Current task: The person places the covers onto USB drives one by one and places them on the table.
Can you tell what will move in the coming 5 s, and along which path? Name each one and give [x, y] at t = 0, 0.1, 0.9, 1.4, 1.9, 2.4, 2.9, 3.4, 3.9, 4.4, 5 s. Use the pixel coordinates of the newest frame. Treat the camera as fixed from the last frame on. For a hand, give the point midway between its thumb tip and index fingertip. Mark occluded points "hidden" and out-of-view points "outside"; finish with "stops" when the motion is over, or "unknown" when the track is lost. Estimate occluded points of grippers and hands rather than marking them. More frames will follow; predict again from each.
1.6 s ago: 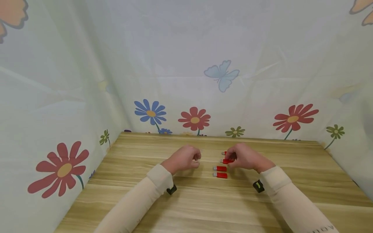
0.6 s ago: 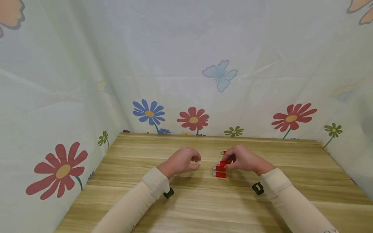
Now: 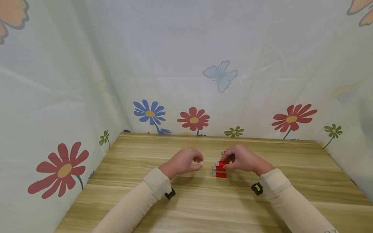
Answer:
clear USB cover: [200, 163] [202, 163] [209, 165] [211, 165] [212, 165] [212, 165] [211, 165] [211, 165] [210, 163] [213, 157] [214, 159]
left hand: [205, 163] [206, 163] [212, 165] [214, 165] [214, 165] [215, 165] [215, 165] [214, 166] [214, 164] [216, 158] [216, 160]
right hand: [224, 164] [223, 164] [222, 166] [222, 166] [222, 166] [221, 165] [219, 165] [218, 165] [218, 165] [220, 158] [221, 160]

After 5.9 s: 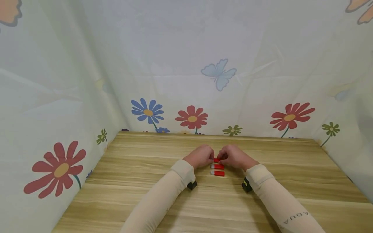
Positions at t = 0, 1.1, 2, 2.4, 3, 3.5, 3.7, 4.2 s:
left hand: [214, 160] [212, 159] [201, 148] [202, 148] [200, 146] [198, 148] stops
right hand: [220, 160] [222, 157] [226, 150] [225, 151] stops

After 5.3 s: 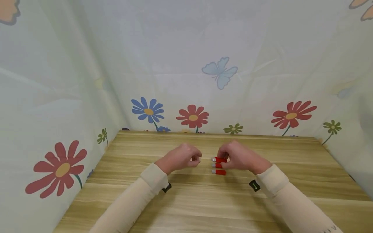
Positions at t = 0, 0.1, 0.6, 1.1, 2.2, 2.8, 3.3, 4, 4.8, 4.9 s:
red USB drive: [220, 160] [220, 161] [219, 161] [217, 162] [216, 163] [215, 163] [213, 163] [213, 161] [217, 146] [217, 146]
clear USB cover: [199, 159] [200, 159] [201, 160] [203, 161] [207, 162] [208, 163] [207, 163] [207, 161] [211, 146] [212, 145]
left hand: [203, 159] [204, 159] [204, 161] [206, 162] [209, 163] [209, 164] [210, 164] [210, 163] [214, 148] [215, 147]
right hand: [221, 162] [221, 162] [220, 162] [219, 163] [217, 163] [216, 164] [215, 165] [214, 163] [220, 148] [221, 147]

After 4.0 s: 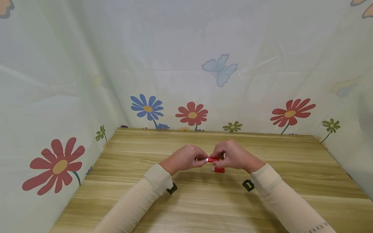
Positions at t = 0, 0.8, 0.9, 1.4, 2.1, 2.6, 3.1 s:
red USB drive: [213, 159] [216, 144] [216, 144] [217, 146] [217, 150] stops
clear USB cover: [206, 159] [211, 144] [211, 143] [212, 146] [212, 150] stops
left hand: [210, 160] [214, 146] [214, 145] [215, 146] [214, 150] stops
right hand: [213, 161] [219, 146] [220, 145] [221, 147] [220, 150] stops

